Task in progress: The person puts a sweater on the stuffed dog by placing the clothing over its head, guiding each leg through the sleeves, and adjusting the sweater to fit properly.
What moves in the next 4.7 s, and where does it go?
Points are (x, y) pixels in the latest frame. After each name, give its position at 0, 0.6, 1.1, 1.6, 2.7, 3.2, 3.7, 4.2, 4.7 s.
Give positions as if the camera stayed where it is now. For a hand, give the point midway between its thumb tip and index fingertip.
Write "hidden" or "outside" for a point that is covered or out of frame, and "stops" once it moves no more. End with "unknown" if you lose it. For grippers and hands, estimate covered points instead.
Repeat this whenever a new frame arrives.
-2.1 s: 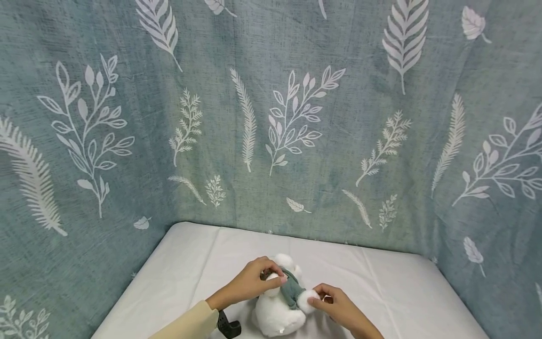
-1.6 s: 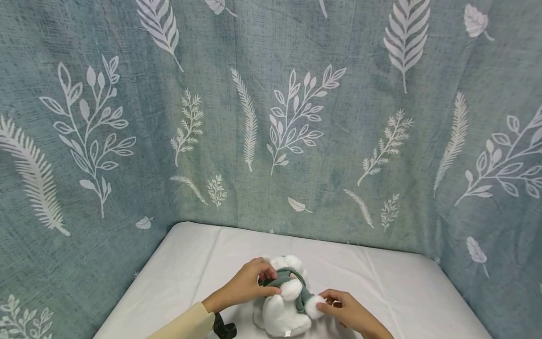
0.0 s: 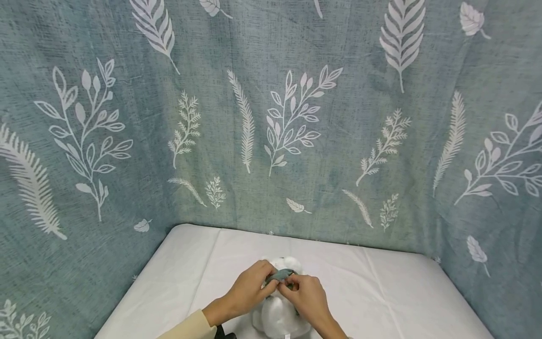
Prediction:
green dog sweater: (282, 276) (283, 280) (281, 280) (286, 284) (280, 283) stops
left hand: (284, 275) (281, 273) (277, 280) (272, 270) stops
right hand: (286, 282) (289, 278) (285, 281) (297, 296) (289, 283) (292, 307) (282, 284) (291, 288) (284, 270)

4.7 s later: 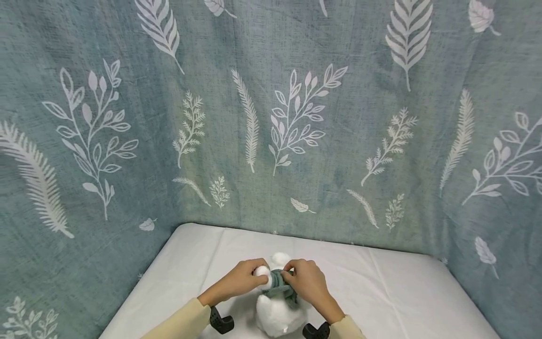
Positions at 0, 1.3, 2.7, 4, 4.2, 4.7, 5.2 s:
white stuffed dog: (279, 298) (278, 297) (277, 275) (272, 277) stops
green dog sweater: (281, 285) (280, 285) (277, 286) (271, 297) stops
left hand: (275, 272) (270, 270) (278, 268) (274, 271) (272, 274) (266, 270) (272, 248)
right hand: (288, 270) (292, 271) (294, 269) (289, 277) (289, 278) (291, 279) (297, 281)

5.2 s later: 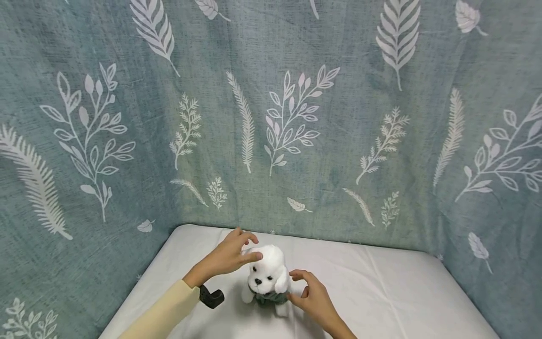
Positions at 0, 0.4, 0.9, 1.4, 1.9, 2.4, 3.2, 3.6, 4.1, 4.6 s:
left hand: (268, 246) (286, 246) (286, 257) (278, 262) (276, 267) (273, 271) (270, 272) (269, 270) (273, 263) (271, 263)
right hand: (294, 279) (296, 282) (298, 282) (299, 277) (292, 276) (288, 273) (287, 269) (292, 272) (291, 293) (297, 289)

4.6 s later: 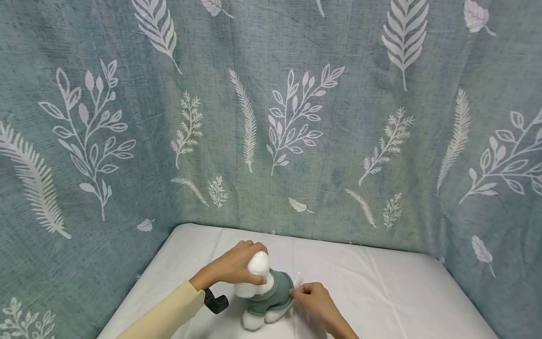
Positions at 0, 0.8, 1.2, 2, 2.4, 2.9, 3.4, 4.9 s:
white stuffed dog: (265, 290) (265, 290) (265, 291) (262, 287) (261, 286) (266, 285) (271, 279) (290, 275)
green dog sweater: (274, 292) (274, 293) (273, 293) (273, 293) (274, 291) (277, 289) (269, 298) (287, 295)
left hand: (273, 264) (272, 264) (271, 263) (254, 247) (262, 268) (264, 272) (271, 274) (290, 267)
right hand: (298, 291) (299, 279) (294, 299) (285, 302) (273, 303) (275, 298) (288, 285) (308, 277)

